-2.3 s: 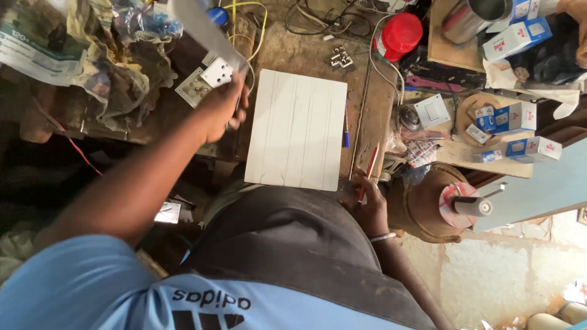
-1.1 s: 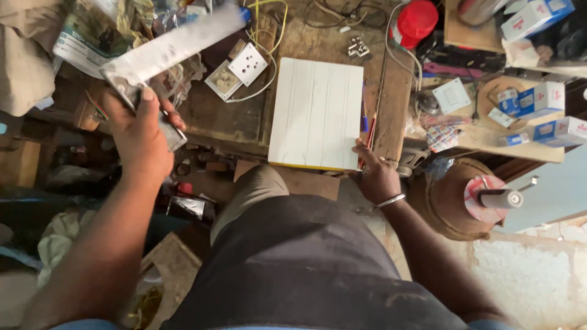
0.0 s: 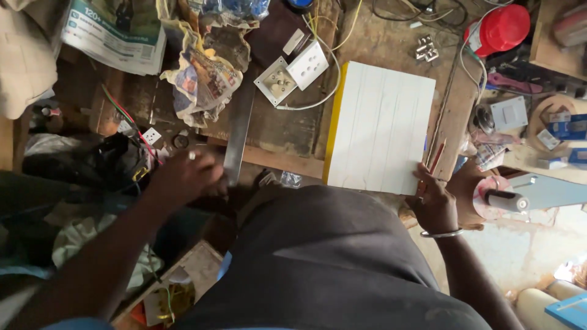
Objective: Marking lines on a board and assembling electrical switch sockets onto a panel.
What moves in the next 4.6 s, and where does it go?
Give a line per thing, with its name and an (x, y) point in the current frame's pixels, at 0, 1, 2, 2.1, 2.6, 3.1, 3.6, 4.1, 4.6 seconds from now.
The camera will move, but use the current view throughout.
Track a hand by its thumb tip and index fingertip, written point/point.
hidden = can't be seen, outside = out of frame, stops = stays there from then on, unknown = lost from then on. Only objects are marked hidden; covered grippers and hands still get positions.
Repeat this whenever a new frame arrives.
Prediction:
metal try square: (237, 142) (304, 173) stops
white board with yellow edge: (382, 128) (382, 128) (382, 128) (382, 128) (392, 128) (409, 130) (405, 135) (387, 130) (393, 129)
red pencil: (433, 167) (438, 154) (487, 34) (486, 52) (446, 167) (476, 178) (476, 159) (458, 119) (463, 120)
left hand: (216, 185)/(215, 170) (288, 162)/(283, 140) (322, 185)/(336, 142) (320, 183)/(340, 141) (347, 195)/(367, 160) (349, 132)/(376, 84) (345, 148)/(358, 110) (331, 165)/(326, 130) (332, 163)/(327, 138)
right hand: (407, 198)/(419, 172) (418, 181)/(425, 157) (462, 58)/(467, 47) (454, 80)/(457, 73) (433, 172)/(437, 162) (451, 189)/(464, 176) (454, 164)/(467, 154) (426, 135)/(450, 114) (433, 135)/(453, 116)

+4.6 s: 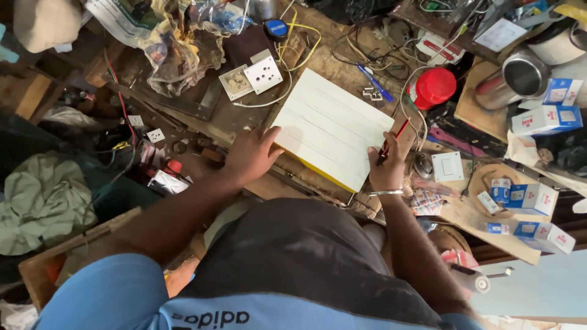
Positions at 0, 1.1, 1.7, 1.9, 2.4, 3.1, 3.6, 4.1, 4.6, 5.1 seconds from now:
white board with yellow edge: (332, 129) (349, 128) stops
red pencil: (394, 138) (392, 183) (405, 166) (379, 148) (369, 153) (412, 163) (406, 171) (405, 172) (407, 170) (487, 179)
white square socket: (263, 75) (285, 75) (326, 96) (346, 151) (345, 163) (375, 158) stops
white square socket: (237, 82) (237, 82) (237, 82) (237, 82) (237, 82) (254, 88) (317, 107) (331, 120) (324, 117) (273, 80)
left hand: (280, 151)/(278, 127) (287, 83)/(286, 62) (315, 101)/(311, 92) (332, 152)/(338, 151) (322, 157)/(334, 153) (254, 100)/(251, 78) (303, 115)/(320, 102) (318, 130)/(335, 130) (316, 132)/(323, 113) (264, 92)/(271, 74)
right hand: (371, 149)/(387, 134) (364, 194)/(384, 178) (386, 177)/(396, 161) (366, 168)/(371, 145) (347, 179)/(361, 154) (384, 176)/(404, 158) (388, 176)/(399, 164) (388, 179)/(398, 166) (390, 178)/(399, 167) (466, 180)/(480, 172)

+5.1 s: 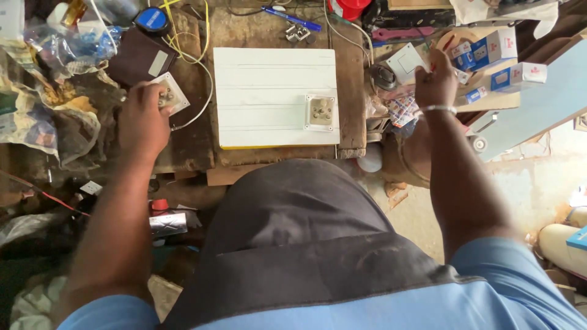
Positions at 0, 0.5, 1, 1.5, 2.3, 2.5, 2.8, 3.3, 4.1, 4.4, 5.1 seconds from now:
red pencil: (442, 52) (424, 39) (316, 79) (292, 113) (329, 88) (314, 90) (313, 89) (313, 90) (308, 91) (311, 90) (363, 106)
white square socket: (320, 112) (320, 112) hidden hidden (315, 109) (304, 112) (304, 111) (301, 111) (297, 111) (298, 111) (303, 112)
white square switch plate: (406, 63) (406, 57) (296, 112) (274, 128) (264, 115) (268, 115) (268, 114) (260, 118) (268, 113) stops
left hand: (171, 109)/(161, 88) (164, 115)/(142, 89) (271, 122)/(268, 95) (285, 150)/(278, 106) (268, 133)/(258, 98) (271, 133)/(262, 98) (271, 132)/(261, 97) (272, 134)/(241, 110) (268, 130)/(268, 96) (269, 133)/(266, 94) (248, 163)/(250, 162)
right hand: (422, 65)/(432, 48) (412, 68)/(417, 42) (301, 119)/(311, 107) (299, 139)/(289, 133) (317, 122)/(320, 96) (305, 126)/(304, 99) (304, 126)/(303, 99) (304, 125)/(304, 97) (300, 124)/(298, 98) (301, 123)/(302, 95) (354, 117)/(356, 101)

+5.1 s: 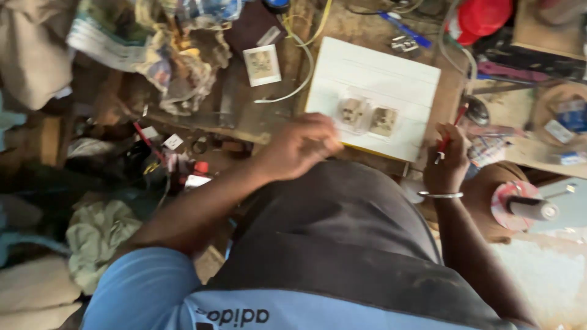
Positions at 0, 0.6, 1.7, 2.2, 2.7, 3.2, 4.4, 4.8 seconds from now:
red pencil: (450, 134) (446, 136) (446, 141) (444, 138) (460, 144) (510, 157) (501, 136) (425, 138)
small narrow white switch: (559, 131) (559, 131) (559, 131) (559, 131) (559, 131) (559, 131) (487, 115) (418, 119)
left hand: (337, 148)/(336, 147) outside unknown
right hand: (436, 142)/(446, 126) (434, 141)/(439, 134) (437, 145)/(441, 135) (435, 143)/(441, 132) (462, 145)/(456, 141) (499, 144)/(500, 136) (492, 123)/(498, 118) (414, 125)/(425, 119)

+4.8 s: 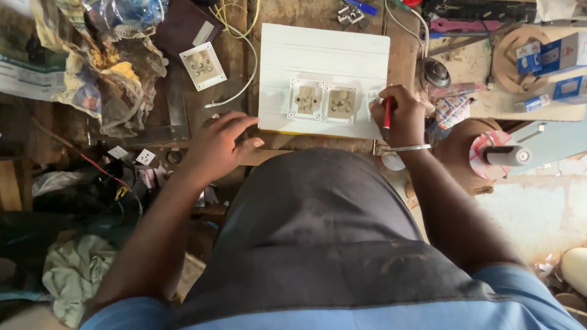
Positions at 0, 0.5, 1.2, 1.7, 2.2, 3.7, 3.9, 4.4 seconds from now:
red pencil: (387, 115) (386, 108) (381, 110) (366, 108) (361, 107) (405, 108) (417, 113) (419, 128)
small narrow white switch: (375, 99) (368, 103) (365, 106) (363, 108) hidden (365, 109) stops
left hand: (261, 143)/(254, 120) (277, 136)/(270, 102) (295, 128)/(296, 77) (294, 129)/(299, 73) (292, 129)/(296, 73) (280, 132)/(272, 82) (276, 132)/(263, 89) (272, 130)/(254, 95)
right hand: (374, 104)/(383, 95) (373, 124)/(379, 92) (362, 127)/(375, 91) (349, 132)/(358, 91) (347, 131)/(351, 85) (394, 110)/(392, 84) (419, 114)/(414, 96) (408, 145)/(408, 131)

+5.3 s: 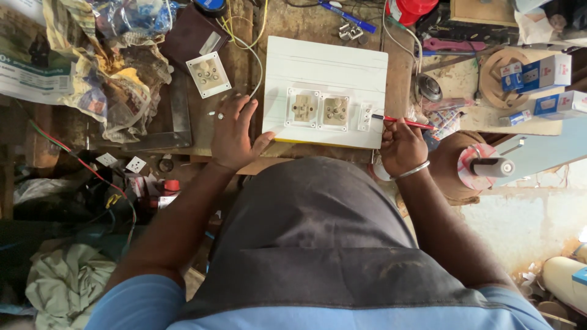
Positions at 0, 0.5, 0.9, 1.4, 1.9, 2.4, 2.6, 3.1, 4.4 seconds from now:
red pencil: (405, 122) (405, 123) (405, 123) (406, 123) (406, 124) (406, 125) (406, 125) (406, 123) (293, 55)
left hand: (273, 133)/(253, 101) (273, 134)/(255, 102) (274, 134)/(255, 102) (275, 134)/(256, 102) (274, 133)/(255, 102) (275, 133)/(256, 103) (274, 133)/(256, 103) (274, 134)/(255, 104) (262, 127)/(247, 103)
right hand: (402, 119)/(401, 118) (401, 120)/(400, 118) (401, 119)/(400, 119) (401, 120)/(402, 120) (401, 120)/(400, 119) (400, 121)/(399, 124) (400, 121)/(399, 124) (401, 120)/(399, 122) (294, 70)/(293, 59)

